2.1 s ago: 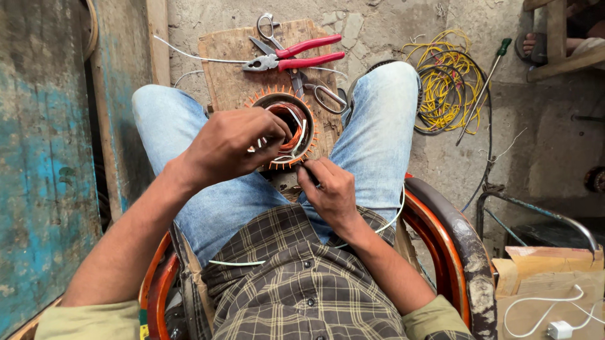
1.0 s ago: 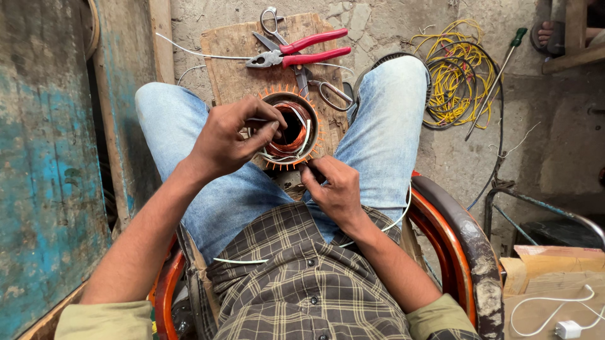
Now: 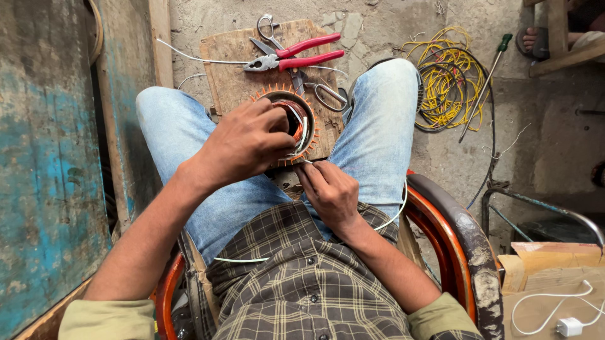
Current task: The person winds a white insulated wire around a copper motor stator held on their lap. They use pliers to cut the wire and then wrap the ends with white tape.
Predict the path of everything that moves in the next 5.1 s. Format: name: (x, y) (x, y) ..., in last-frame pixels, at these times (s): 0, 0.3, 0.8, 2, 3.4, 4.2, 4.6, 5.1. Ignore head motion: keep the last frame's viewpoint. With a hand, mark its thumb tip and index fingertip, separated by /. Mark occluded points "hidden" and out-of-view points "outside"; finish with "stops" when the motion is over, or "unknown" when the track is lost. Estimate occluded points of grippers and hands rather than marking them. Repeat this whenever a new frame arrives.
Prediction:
left hand: (283, 155)/(290, 142) (281, 154)/(290, 136) (279, 147)/(290, 140) (267, 146)/(277, 144) (267, 152)/(272, 144) (268, 145)/(268, 131) (265, 141)/(259, 134) (262, 142)/(262, 134)
right hand: (298, 169)/(305, 165) (295, 170)/(302, 169) (306, 189)/(305, 174) (296, 181)/(303, 169) (312, 186)/(312, 179) (311, 186)/(313, 178) (302, 174)/(310, 158) (273, 151)/(271, 140)

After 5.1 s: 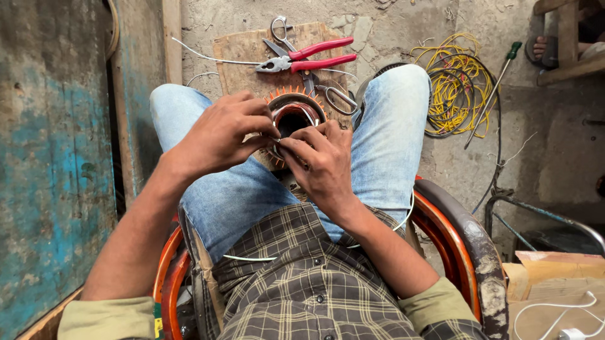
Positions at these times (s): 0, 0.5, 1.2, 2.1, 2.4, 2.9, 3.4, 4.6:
left hand: (271, 143)/(273, 135) (268, 141)/(274, 131) (273, 147)/(278, 135) (270, 139)/(271, 131) (270, 137)/(269, 135) (267, 143)/(274, 141) (266, 146)/(283, 142) (267, 147)/(284, 143)
right hand: (283, 152)/(281, 141) (283, 153)/(284, 139) (283, 154)/(279, 141) (275, 151)/(285, 140) (277, 152)/(280, 143) (322, 167)/(327, 159) (315, 190)/(311, 177) (319, 188)/(310, 189)

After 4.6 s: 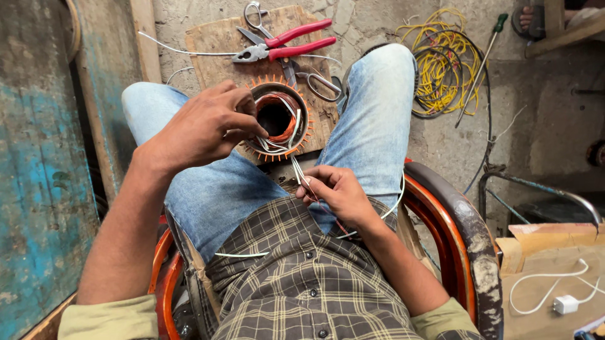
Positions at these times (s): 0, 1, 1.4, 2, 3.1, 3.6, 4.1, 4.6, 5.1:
left hand: (250, 142)/(267, 136) (255, 144)/(264, 136) (255, 140)/(259, 135) (250, 140)/(253, 131) (248, 129)/(253, 114) (274, 104)/(272, 84) (295, 111)/(294, 102) (288, 91)/(289, 84) (266, 119)/(264, 109)
right hand: (308, 179)/(300, 182) (298, 207)/(289, 205) (299, 191)/(305, 183) (263, 153)/(262, 140) (301, 128)/(300, 114) (289, 89)/(287, 76) (309, 112)/(316, 108) (291, 106)/(292, 92) (303, 110)/(304, 103)

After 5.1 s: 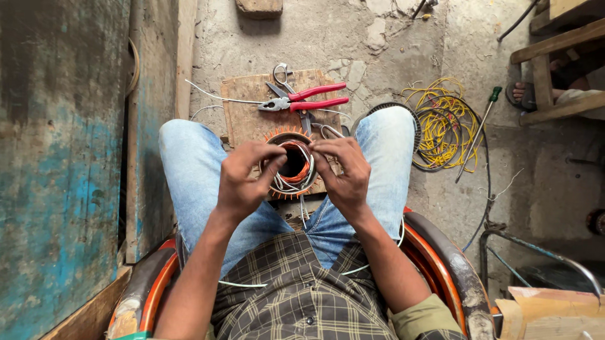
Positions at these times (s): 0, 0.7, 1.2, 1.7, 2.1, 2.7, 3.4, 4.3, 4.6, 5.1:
long white insulating sleeve: (245, 101) (245, 101) (246, 102) (251, 102) (216, 110) (269, 98) (291, 91) (288, 83) (273, 88) (301, 123)
left hand: (283, 159)/(282, 150) (287, 142)/(287, 132) (212, 99)/(215, 93) (195, 94)/(191, 96) (93, 126)/(125, 128) (313, 142)/(316, 134) (312, 130)/(316, 94) (300, 112)/(300, 106) (298, 115)/(299, 107) (311, 141)/(325, 130)
right hand: (317, 154)/(318, 148) (338, 163)/(342, 157) (345, 147)/(345, 143) (337, 143)/(336, 136) (306, 117)/(304, 103) (326, 130)/(318, 119) (333, 124)/(335, 111) (333, 134)/(340, 123) (325, 134)/(329, 121) (343, 118)/(343, 116)

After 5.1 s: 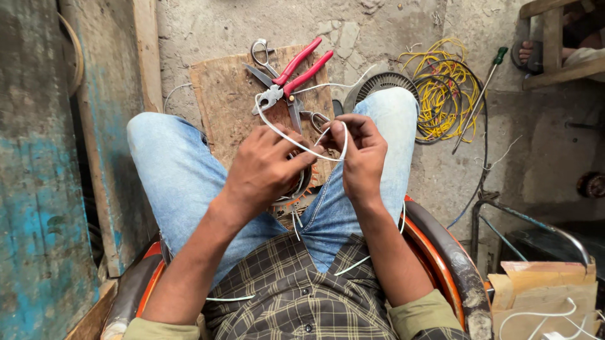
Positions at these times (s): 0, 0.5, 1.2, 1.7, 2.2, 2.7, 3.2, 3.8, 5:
long white insulating sleeve: (288, 140) (293, 141) (252, 76) (258, 73) (258, 85) (272, 84) (278, 84) (267, 91) (276, 91)
left hand: (301, 161)/(317, 147) (303, 162)/(318, 148) (287, 141)/(283, 129) (290, 153)/(293, 139) (291, 150)/(291, 140) (296, 149)/(294, 141) (302, 155)/(299, 144) (298, 153)/(296, 143) (307, 156)/(305, 145)
right hand: (337, 126)/(337, 122) (360, 130)/(355, 127) (297, 153)/(301, 142) (301, 152)/(301, 141) (295, 156)/(294, 144) (298, 159)/(299, 148) (301, 160)/(299, 146) (295, 163)/(295, 148) (303, 164)/(304, 151)

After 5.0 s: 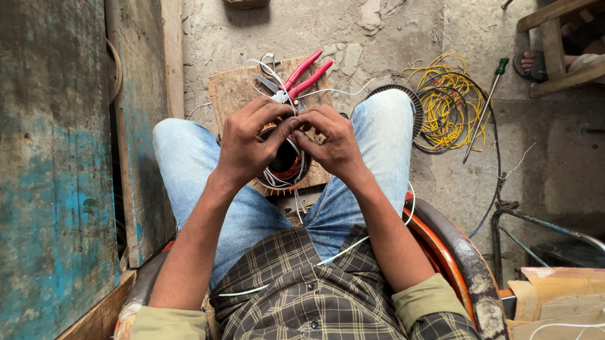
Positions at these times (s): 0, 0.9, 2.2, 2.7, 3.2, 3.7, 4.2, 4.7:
red-handled pliers: (291, 89) (291, 89) (291, 89) (291, 89) (291, 89) (299, 77) (267, 105) (259, 112)
large metal scissors: (296, 103) (296, 103) (296, 103) (296, 103) (300, 115) (305, 112) (366, 116) (346, 137)
long white insulating sleeve: (267, 67) (270, 65) hidden hidden (167, 147) (209, 72) (197, 106) (252, 104)
right hand: (294, 136)/(294, 122) (293, 136)/(293, 119) (283, 123)/(290, 107) (318, 132)/(318, 122) (322, 131)/(323, 126) (329, 118)/(330, 129) (400, 161)/(395, 144) (367, 153)/(364, 122)

